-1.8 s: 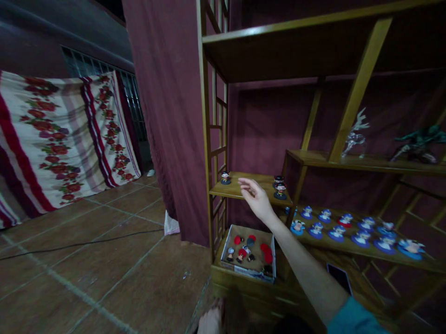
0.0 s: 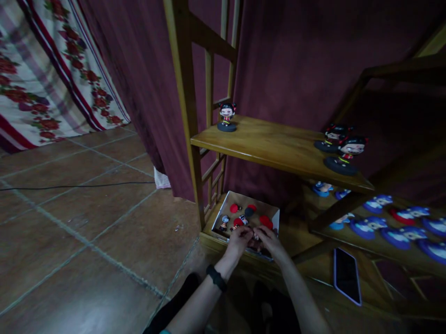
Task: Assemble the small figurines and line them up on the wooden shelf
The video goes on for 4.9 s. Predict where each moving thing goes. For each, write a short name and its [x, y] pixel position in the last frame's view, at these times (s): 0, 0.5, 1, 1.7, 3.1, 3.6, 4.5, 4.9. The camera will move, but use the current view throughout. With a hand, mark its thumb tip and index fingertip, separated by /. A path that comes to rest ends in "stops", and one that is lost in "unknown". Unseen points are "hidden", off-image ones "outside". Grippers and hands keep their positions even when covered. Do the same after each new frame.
black-haired figurine with hair buns: [255, 236] [230, 217] [223, 211] [222, 211] [245, 279] [261, 281] [271, 284] [267, 281]
round gray base: [249, 212] [249, 212] [249, 212] [247, 212] [252, 288] [255, 294] [245, 282] [247, 281]
left hand: [255, 232]/[254, 235] [229, 218]/[228, 215] [223, 214]/[224, 210] [223, 214]/[223, 208] [253, 294]/[247, 285] [258, 317]/[254, 294] [245, 291]/[245, 287] [249, 293]/[246, 289]
right hand: [255, 230]/[253, 232] [264, 219]/[263, 218] [267, 218]/[265, 217] [252, 215]/[248, 208] [258, 290]/[252, 280] [270, 295]/[260, 283] [272, 300]/[270, 292] [264, 296]/[267, 280]

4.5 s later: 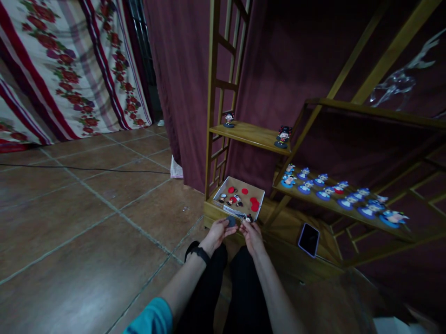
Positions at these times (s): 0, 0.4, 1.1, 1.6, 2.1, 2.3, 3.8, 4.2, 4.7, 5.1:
black-haired figurine with hair buns: [247, 219] [245, 220] [242, 220] [241, 222] [242, 223] [240, 222] [238, 222] [235, 220] stops
right hand: [245, 222]/[245, 222] [241, 222]/[245, 219] [238, 223]/[242, 219] [238, 225]/[242, 220] [239, 225]/[242, 220] [238, 225]/[241, 219] [236, 225]/[238, 218] [237, 225]/[237, 218] [237, 221]/[237, 217] [236, 221]/[235, 217]

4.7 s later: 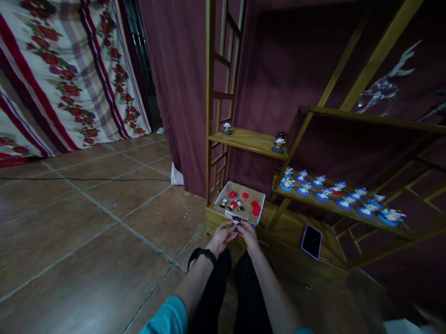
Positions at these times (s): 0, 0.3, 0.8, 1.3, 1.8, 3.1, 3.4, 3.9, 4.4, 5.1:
left hand: [235, 229]/[233, 223] [236, 228]/[234, 225] [236, 229]/[234, 227] [237, 229]/[235, 228] [237, 230]/[234, 227] [238, 231]/[234, 229] [237, 235]/[234, 233] [235, 237]/[231, 228] [232, 235]/[232, 227] [226, 227]/[229, 223]
right hand: [238, 226]/[238, 221] [238, 226]/[237, 222] [237, 230]/[237, 223] [237, 230]/[236, 224] [237, 230]/[236, 222] [239, 230]/[239, 226] [237, 233]/[235, 228] [234, 235]/[233, 228] [233, 238]/[232, 228] [230, 234]/[231, 225]

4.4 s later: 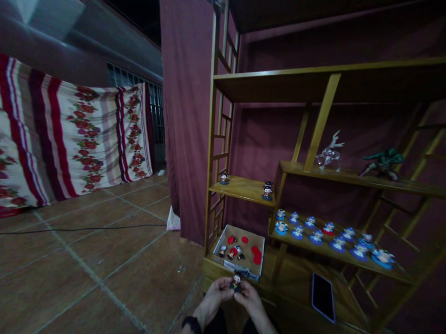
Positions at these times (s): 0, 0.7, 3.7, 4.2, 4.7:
black-haired figurine with hair buns: [237, 280] [238, 277] hidden [224, 177] [225, 176]
left hand: [234, 293]/[235, 282] [228, 282]/[230, 276] [224, 273]/[226, 274] stops

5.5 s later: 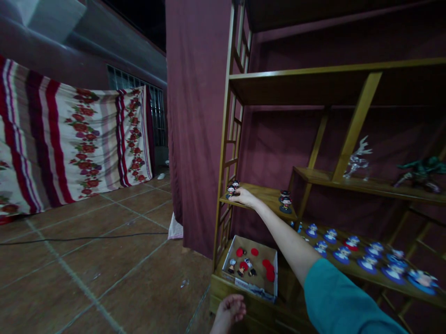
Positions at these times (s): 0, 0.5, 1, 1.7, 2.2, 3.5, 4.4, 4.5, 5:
small dark-haired figurine in red and white: [249, 263] [249, 263] [249, 263] [249, 263] [249, 263] [248, 255] [246, 253] [246, 253] [232, 248]
left hand: [241, 302]/[242, 302] [242, 302]/[243, 301] [242, 302]/[244, 300] [242, 302]/[243, 299] [233, 298]/[231, 293] [232, 251]/[230, 248] [248, 256]/[246, 254] [248, 255]/[245, 253] [233, 248]/[231, 247]
right hand: [230, 201]/[229, 197] [229, 200]/[229, 197] [231, 200]/[230, 199] [248, 217]/[242, 208] [270, 299]/[264, 292] [247, 254]/[245, 251] [249, 254]/[247, 251] [249, 254]/[247, 251] [248, 254]/[244, 251]

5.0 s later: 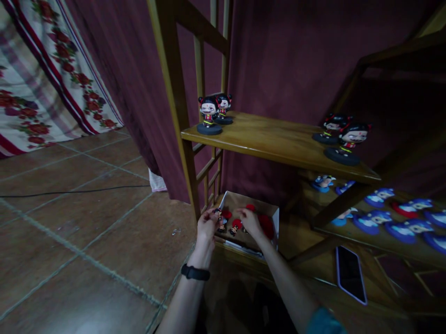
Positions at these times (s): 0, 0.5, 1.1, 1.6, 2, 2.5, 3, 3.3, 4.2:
right hand: [241, 215]/[235, 211] [229, 216]/[223, 214] [242, 214]/[237, 212] [247, 222]/[244, 218] [256, 243]/[251, 238] [236, 225]/[229, 219] unknown

